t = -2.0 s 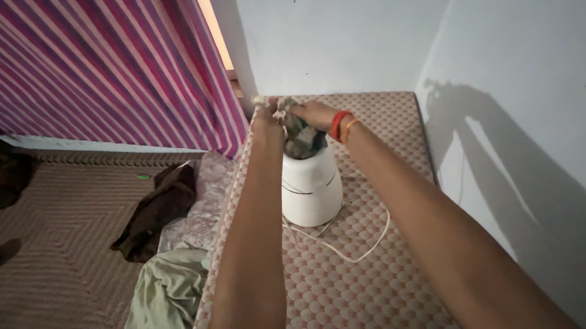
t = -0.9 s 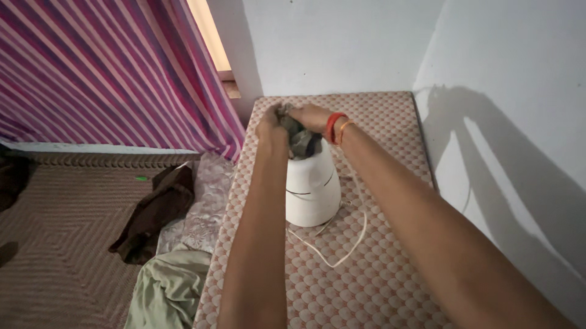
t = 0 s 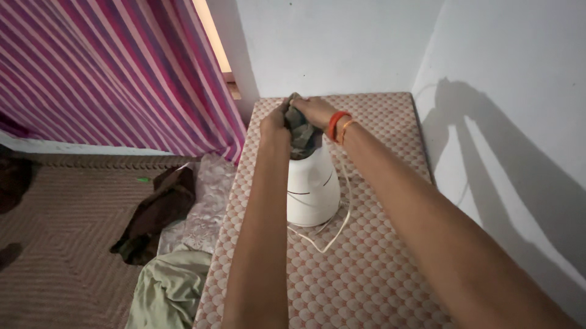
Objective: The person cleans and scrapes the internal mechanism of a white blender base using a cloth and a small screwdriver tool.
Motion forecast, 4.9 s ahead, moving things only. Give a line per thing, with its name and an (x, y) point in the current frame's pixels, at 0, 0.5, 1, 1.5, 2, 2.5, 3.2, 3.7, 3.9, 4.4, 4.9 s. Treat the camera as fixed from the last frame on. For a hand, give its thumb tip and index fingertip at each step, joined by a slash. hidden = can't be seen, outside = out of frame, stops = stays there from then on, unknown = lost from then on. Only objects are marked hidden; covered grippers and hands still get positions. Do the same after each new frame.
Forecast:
grey-green and blue cloth: (301, 131) (303, 132) (304, 133) (306, 132) (308, 131) (305, 130) (305, 133) (306, 133) (307, 105) (298, 128) (281, 115)
white power cord with plug: (350, 192) (344, 185) (341, 185) (338, 181) (331, 178) (329, 176) (329, 175) (332, 172) (335, 174) (333, 187) (334, 176)
left hand: (285, 99)/(291, 102) (286, 100)/(285, 117) (285, 105)/(288, 114) (290, 100)/(294, 105) (295, 100)/(298, 103) (291, 98)/(296, 101) (284, 94)/(284, 99) (290, 94)/(293, 100) (290, 96)/(297, 93) (281, 120)/(287, 114) (302, 125)/(306, 117)
right hand: (293, 100)/(293, 113) (291, 105)/(294, 121) (292, 105)/(293, 121) (300, 102)/(296, 118) (302, 99)/(294, 113) (301, 98)/(294, 113) (303, 105)/(293, 119) (305, 97)/(296, 109) (300, 86)/(307, 87) (292, 115)/(301, 108) (286, 116)/(285, 103)

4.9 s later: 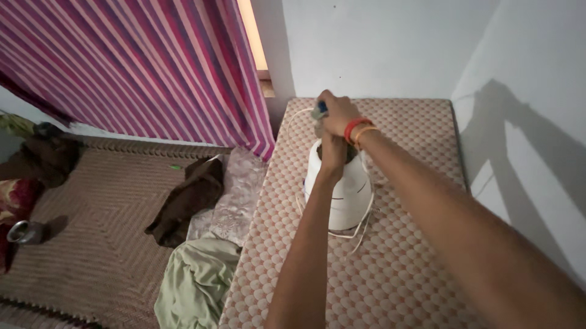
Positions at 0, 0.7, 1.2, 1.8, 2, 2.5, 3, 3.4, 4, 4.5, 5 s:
grey-green and blue cloth: (320, 114) (358, 134) (345, 107) (347, 137) (354, 142) (336, 99) (349, 107) (342, 109) (347, 112) (365, 101) (349, 100)
white power cord with plug: (368, 178) (388, 182) (360, 180) (375, 292) (433, 251) (429, 271) (426, 273) (427, 279) (432, 273) (432, 278) (430, 264)
left hand: (339, 125)/(343, 117) (307, 102)/(319, 103) (353, 119)/(362, 129) (306, 106)/(315, 113) (313, 111)/(324, 104) (339, 120)/(346, 115) (331, 110)/(346, 119) (348, 121)/(345, 121) (340, 118)/(338, 117) (348, 116)/(344, 120) (335, 118)/(331, 113)
right hand: (324, 116)/(324, 102) (352, 88)/(359, 117) (335, 100)/(335, 96) (341, 103)/(337, 121) (364, 96)/(354, 118) (337, 91)/(356, 84) (343, 100)/(341, 104) (343, 98)/(343, 108) (345, 106)/(344, 105) (353, 92)/(358, 108) (368, 78)/(360, 73)

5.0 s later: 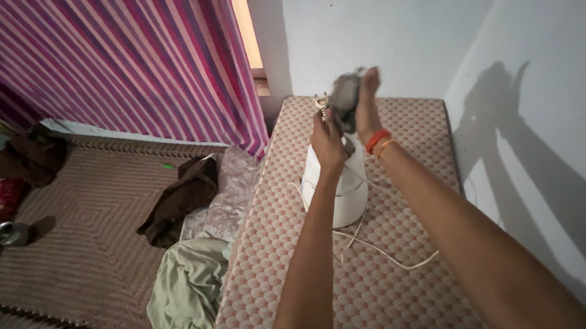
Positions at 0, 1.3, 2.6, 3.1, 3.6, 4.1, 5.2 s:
grey-green and blue cloth: (345, 99) (336, 118) (314, 118) (321, 117) (327, 113) (349, 119) (359, 102)
white power cord with plug: (425, 262) (434, 252) (424, 274) (427, 270) (425, 293) (433, 275) (415, 232)
left hand: (331, 116)/(327, 111) (334, 127)/(334, 128) (330, 125)/(336, 130) (316, 121)/(324, 127) (327, 120)/(332, 124) (317, 89)/(324, 101) (334, 112)/(328, 127)
right hand: (364, 76)/(356, 71) (331, 95)/(334, 98) (313, 88)/(310, 96) (332, 97)/(323, 102) (334, 101)/(330, 105) (355, 90)/(354, 100) (336, 128)/(354, 82)

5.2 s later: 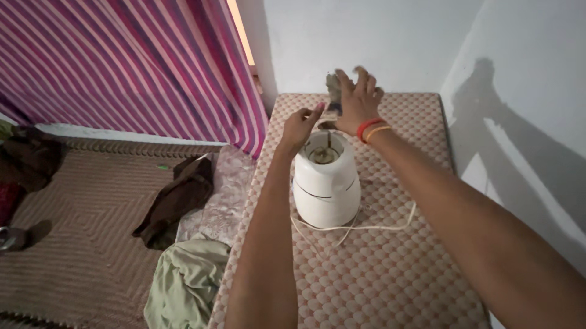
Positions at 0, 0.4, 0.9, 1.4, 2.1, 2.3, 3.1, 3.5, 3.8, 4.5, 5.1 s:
grey-green and blue cloth: (334, 94) (358, 138) stops
white power cord with plug: (403, 227) (370, 135) (330, 69) (337, 106) (336, 54) (336, 50) (342, 109) (329, 110) (307, 103) (313, 36) (324, 67)
left hand: (319, 107)/(315, 123) (260, 106)/(271, 113) (299, 105)/(283, 94) (272, 91)/(278, 99) (277, 79)/(255, 81) (310, 87)/(257, 72) (339, 83)/(330, 86) (316, 60)/(312, 69) (298, 47)/(290, 51) (310, 127)/(302, 131) (299, 115)/(294, 119)
right hand: (322, 124)/(338, 76) (357, 135)/(364, 141) (355, 79)/(355, 79) (339, 124)/(345, 134) (344, 62)/(340, 69) (341, 57)/(337, 60) (340, 40)/(335, 49) (336, 145)/(320, 138) (306, 120)/(305, 116) (352, 98)/(356, 97) (353, 143)/(358, 149)

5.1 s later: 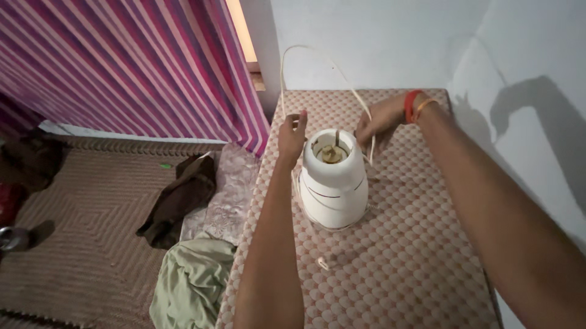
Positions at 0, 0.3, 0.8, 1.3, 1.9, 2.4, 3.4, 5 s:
white power cord with plug: (330, 62) (308, 90) (252, 132) (281, 153) (290, 140) (323, 84) (339, 191) (327, 191)
left hand: (305, 112)/(300, 116) (290, 111)/(294, 114) (261, 107)/(281, 119) (293, 113)/(305, 115) (292, 104)/(307, 109) (289, 110)/(296, 116) (302, 142)/(296, 140) (295, 192)/(285, 192)
right hand: (362, 140)/(366, 145) (350, 181)/(351, 182) (294, 183)/(285, 162) (289, 154)/(283, 88) (328, 97)/(324, 87) (363, 96)/(350, 84) (378, 167)/(378, 161) (359, 174)/(359, 186)

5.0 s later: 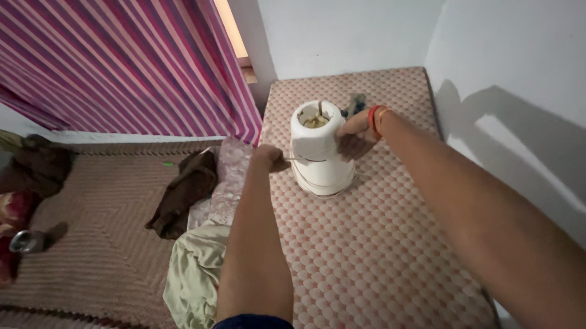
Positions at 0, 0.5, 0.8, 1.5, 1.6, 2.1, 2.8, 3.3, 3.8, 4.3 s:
white power cord with plug: (313, 161) (317, 156) (318, 158) (319, 161) (321, 161) (322, 165) (320, 173) stops
left hand: (285, 166)/(276, 167) (285, 127)/(288, 125) (291, 126)/(294, 122) (283, 134)/(283, 137) (281, 136)/(283, 139) (282, 145)/(282, 143) (295, 167)/(294, 167) (298, 171)/(296, 172) (289, 169)/(287, 169) (290, 134)/(292, 129)
right hand: (338, 139)/(340, 151) (328, 105)/(310, 88) (337, 115)/(327, 112) (341, 121)/(343, 122) (342, 124)/(343, 126) (339, 128)/(336, 125) (340, 139)/(330, 129) (345, 145)/(339, 124) (343, 134)/(342, 135) (353, 121)/(349, 123)

